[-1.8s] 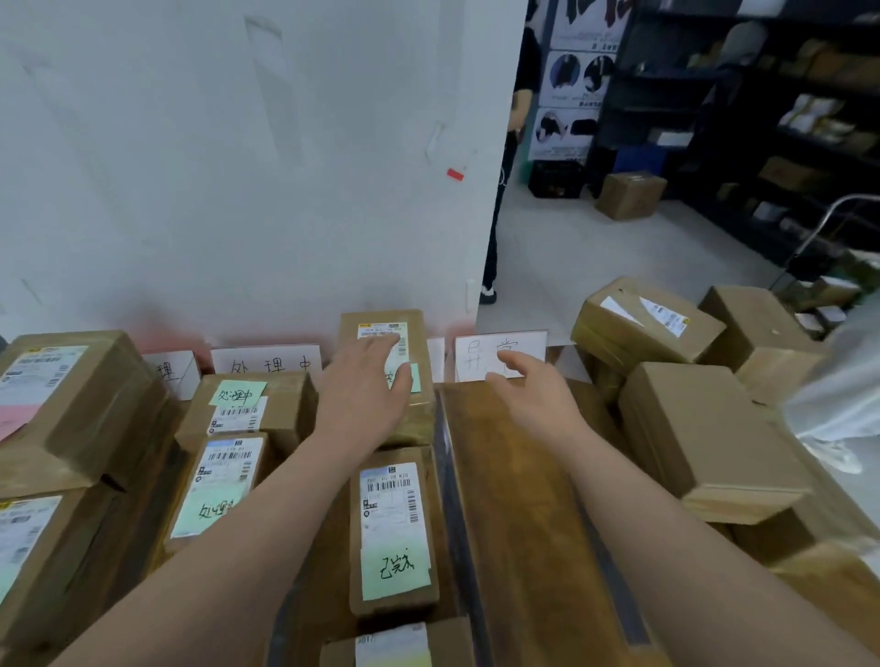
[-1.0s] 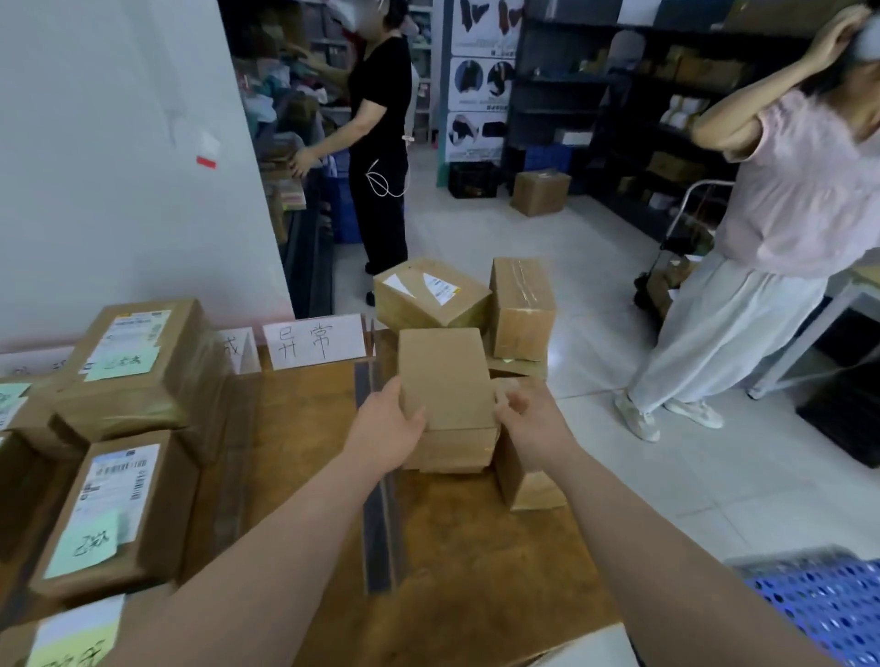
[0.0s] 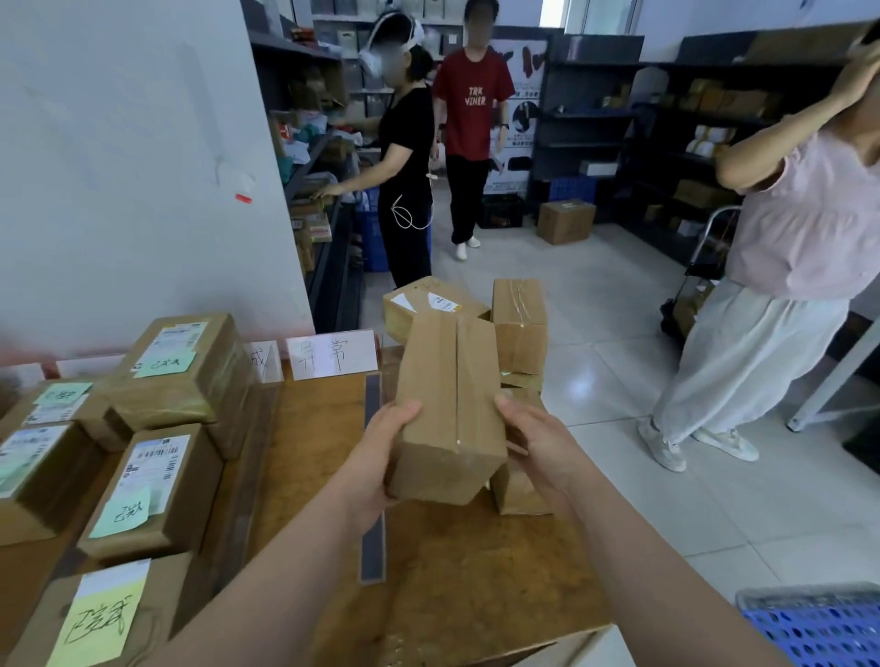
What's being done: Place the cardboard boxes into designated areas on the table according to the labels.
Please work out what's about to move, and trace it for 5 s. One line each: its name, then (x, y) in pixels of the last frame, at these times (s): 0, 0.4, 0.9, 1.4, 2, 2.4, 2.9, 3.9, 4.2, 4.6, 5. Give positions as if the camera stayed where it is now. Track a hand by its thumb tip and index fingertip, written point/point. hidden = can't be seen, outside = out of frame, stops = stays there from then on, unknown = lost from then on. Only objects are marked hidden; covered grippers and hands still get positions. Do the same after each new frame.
large cardboard box with green 已完成 note: (448, 406) (409, 421) (328, 430) (166, 441) (170, 455) (178, 454) (194, 441) stops
narrow cardboard box marked 2613 with 异常 note: (520, 474) (520, 474) (520, 474) (520, 474) (520, 474) (520, 474) (520, 474) (520, 474) (522, 441) (533, 460) (559, 470)
left hand: (424, 406)/(410, 411) (346, 443)/(367, 437) (246, 437)/(247, 425) (4, 455)/(56, 447) (40, 463)/(64, 454) (45, 454)/(54, 442) (105, 415)/(113, 381) (501, 444)/(486, 421) (521, 449)/(496, 430) (559, 466)/(489, 453) (532, 476)/(537, 481)
right hand: (493, 399)/(485, 400) (449, 426)/(450, 417) (344, 425)/(369, 406) (127, 437)/(174, 413) (108, 461)/(167, 430) (124, 449)/(177, 420) (218, 425)/(257, 394) (576, 450)/(580, 446) (567, 452)/(548, 459) (567, 474)/(553, 478) (610, 454)/(586, 464)

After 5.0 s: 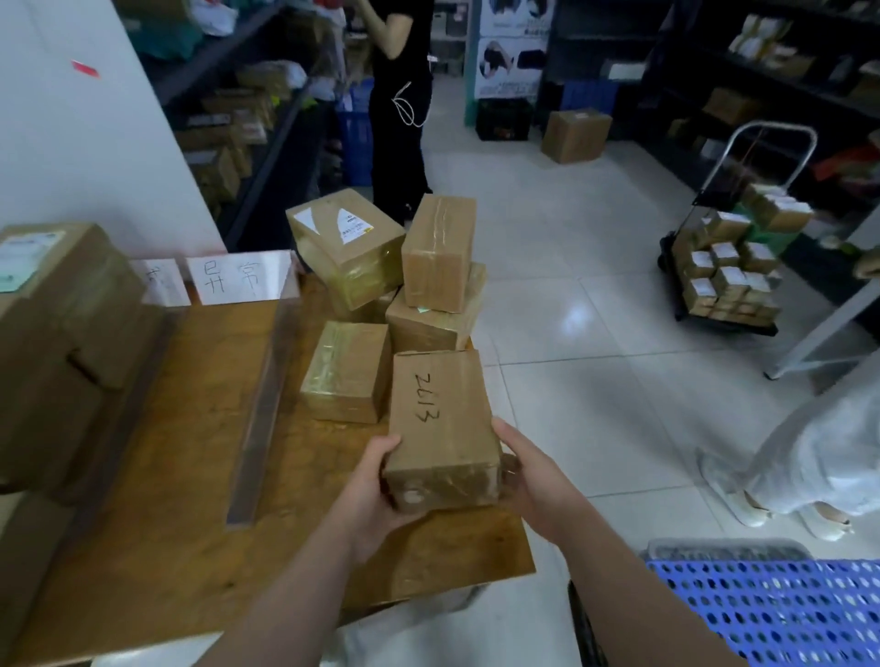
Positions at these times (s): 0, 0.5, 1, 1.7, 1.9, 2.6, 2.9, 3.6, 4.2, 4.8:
narrow cardboard box marked 2613 with 异常 note: (441, 429) (460, 422) (424, 386) (190, 304) (194, 299) (216, 310) stops
cardboard box marked 8192 with 异常 note: (440, 252) (440, 252) (440, 252) (440, 252) (440, 252) (440, 252) (440, 252) (440, 252) (441, 250) (448, 292)
left hand: (402, 435)/(417, 439) (447, 440)/(419, 416) (412, 410)/(387, 392) (133, 290)/(168, 297) (145, 289)/(162, 290) (186, 313)/(188, 310) (181, 309)/(184, 305) (252, 231)/(255, 218) (420, 238)/(416, 237) (454, 274)/(409, 279)
right hand: (491, 418)/(470, 425) (498, 434)/(503, 414) (457, 387)/(463, 368) (205, 287)/(219, 276) (201, 291)/(212, 283) (223, 311)/(237, 302) (223, 306)/(247, 297) (317, 236)/(331, 223) (472, 251)/(458, 254) (475, 292)/(496, 293)

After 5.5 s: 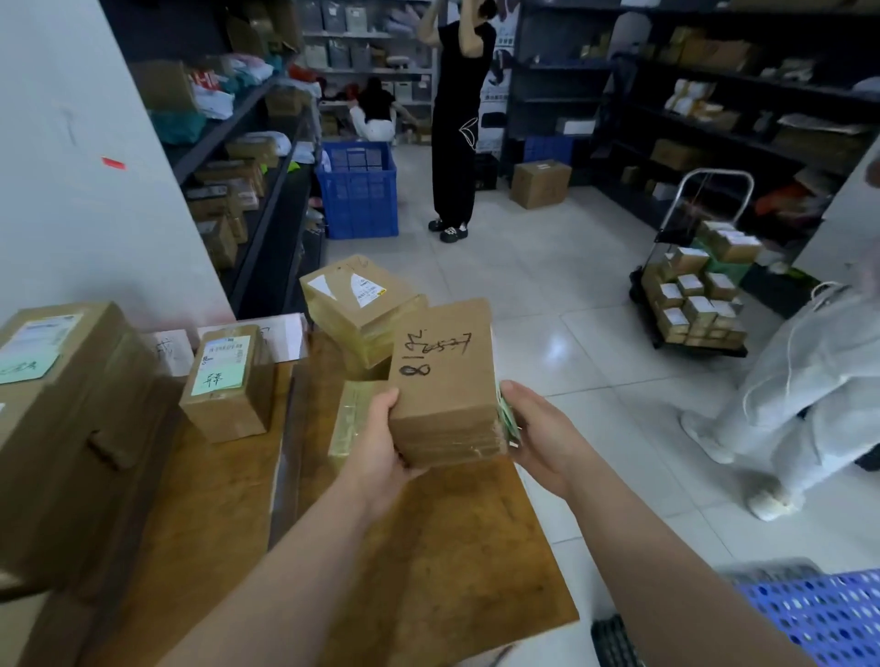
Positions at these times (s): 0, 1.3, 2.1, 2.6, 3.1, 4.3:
cardboard box marked 8192 with 异常 note: (444, 382) (481, 529) (469, 507) (319, 440) (194, 454) (214, 468)
left hand: (396, 390)/(418, 392) (468, 550)/(451, 526) (476, 540)/(434, 508) (299, 479)/(251, 453) (131, 470)/(124, 449) (168, 477)/(162, 458)
right hand: (500, 385)/(484, 386) (516, 561)/(513, 505) (513, 521)/(508, 494) (360, 451)/(357, 430) (205, 452)/(218, 438) (224, 463)/(246, 449)

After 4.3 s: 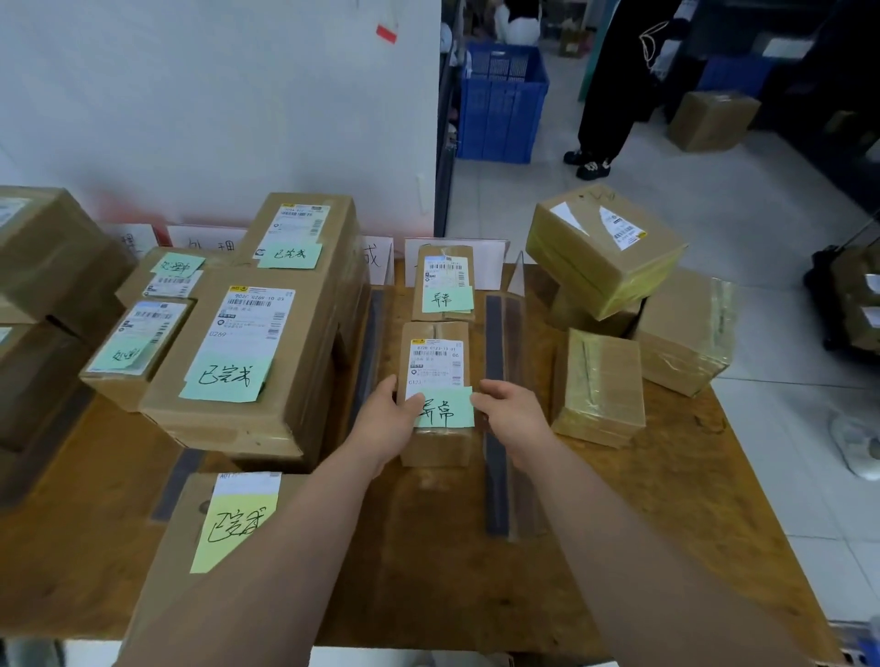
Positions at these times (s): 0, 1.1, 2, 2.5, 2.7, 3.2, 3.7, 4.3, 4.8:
cardboard box with green 处理中 note: (685, 330) (685, 330) (734, 328) (766, 300) (773, 321) (795, 358) (772, 384) (591, 468) (411, 553)
left hand: (423, 395)/(407, 373) (744, 353)/(680, 312) (783, 336)/(686, 309) (745, 310)/(750, 328) (737, 329)/(727, 300) (822, 354)/(751, 338) (748, 387)/(728, 370) (545, 513)/(564, 511) (296, 632)/(352, 642)
right hand: (471, 393)/(480, 381) (800, 355)/(789, 339) (812, 361)/(793, 367) (848, 308)/(811, 321) (844, 334)/(833, 326) outside/(875, 347) outside (714, 493)/(700, 462) (485, 574)/(486, 552)

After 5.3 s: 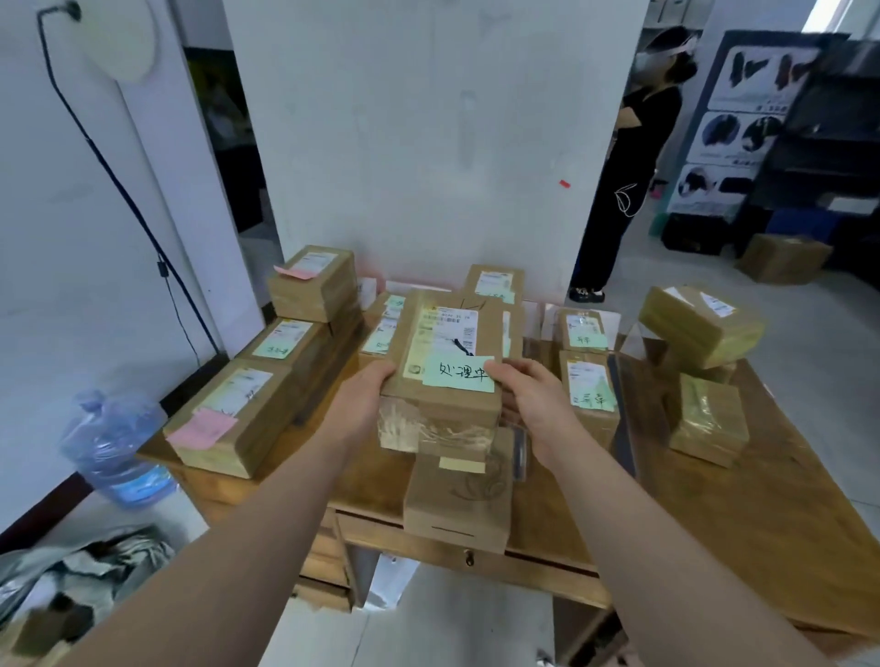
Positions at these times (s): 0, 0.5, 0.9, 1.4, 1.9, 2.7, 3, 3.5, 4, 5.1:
cardboard box with green 处理中 note: (445, 371) (346, 386) (348, 396) (355, 404) stops
small yellow-taped cardboard box with 异常 note: (708, 419) (708, 419) (708, 419) (708, 419) (708, 419) (708, 419) (708, 419) (707, 409) (747, 423) (723, 376)
left hand: (387, 362)/(414, 383) (301, 375)/(310, 373) (309, 391)/(315, 388) (318, 402)/(321, 396) (353, 341)/(358, 323) (709, 400)/(698, 372) (736, 406)/(721, 382) (764, 435)/(705, 393) (753, 405)/(735, 414) (738, 367)/(680, 368)
right hand: (483, 366)/(493, 363) (376, 376)/(380, 374) (371, 399)/(374, 395) (377, 411)/(377, 405) (415, 353)/(430, 339) (795, 453)/(797, 438) (817, 450)/(824, 439) (817, 443)/(818, 438) (826, 429)/(820, 430) (761, 362)/(754, 363)

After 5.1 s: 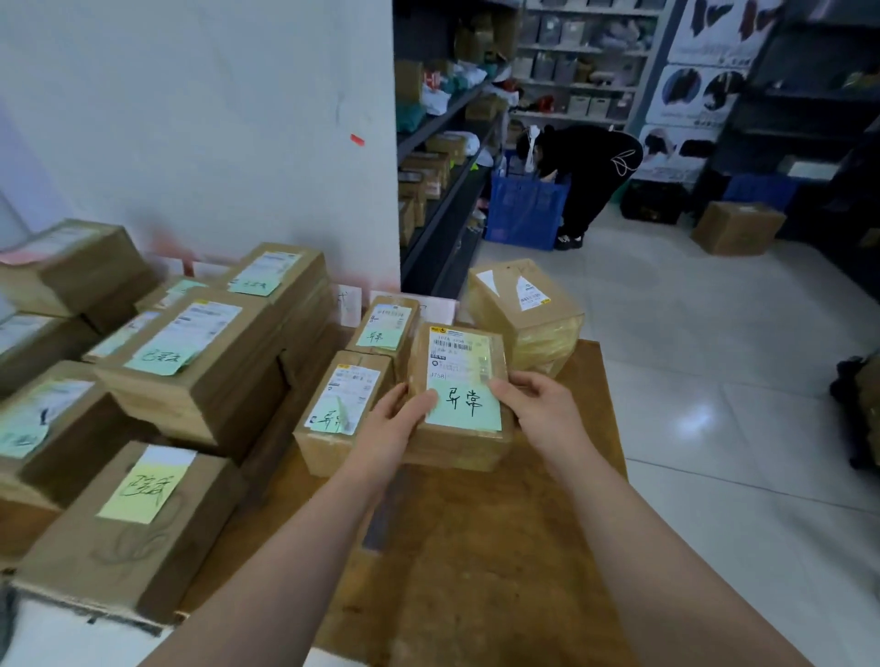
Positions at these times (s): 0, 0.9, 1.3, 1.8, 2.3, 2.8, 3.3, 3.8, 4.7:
small yellow-taped cardboard box with 异常 note: (459, 395) (296, 514) (308, 522) (300, 505) stops
cardboard box with torn white label: (524, 312) (524, 312) (524, 312) (524, 312) (524, 312) (522, 315) (516, 320) (534, 348) (536, 430)
left hand: (436, 390)/(411, 384) (251, 505)/(261, 508) (266, 520)/(276, 504) (258, 487)/(255, 477) (340, 368)/(345, 346) (496, 302)/(490, 309) (513, 307)/(501, 308) (515, 349)/(505, 328) (486, 420)/(499, 416)
right hand: (487, 380)/(500, 376) (313, 514)/(338, 501) (322, 531)/(344, 511) (322, 492)/(352, 466) (446, 401)/(474, 381) (576, 324)/(583, 318) (573, 310)/(570, 310) (577, 327)/(571, 331) (605, 427)/(616, 409)

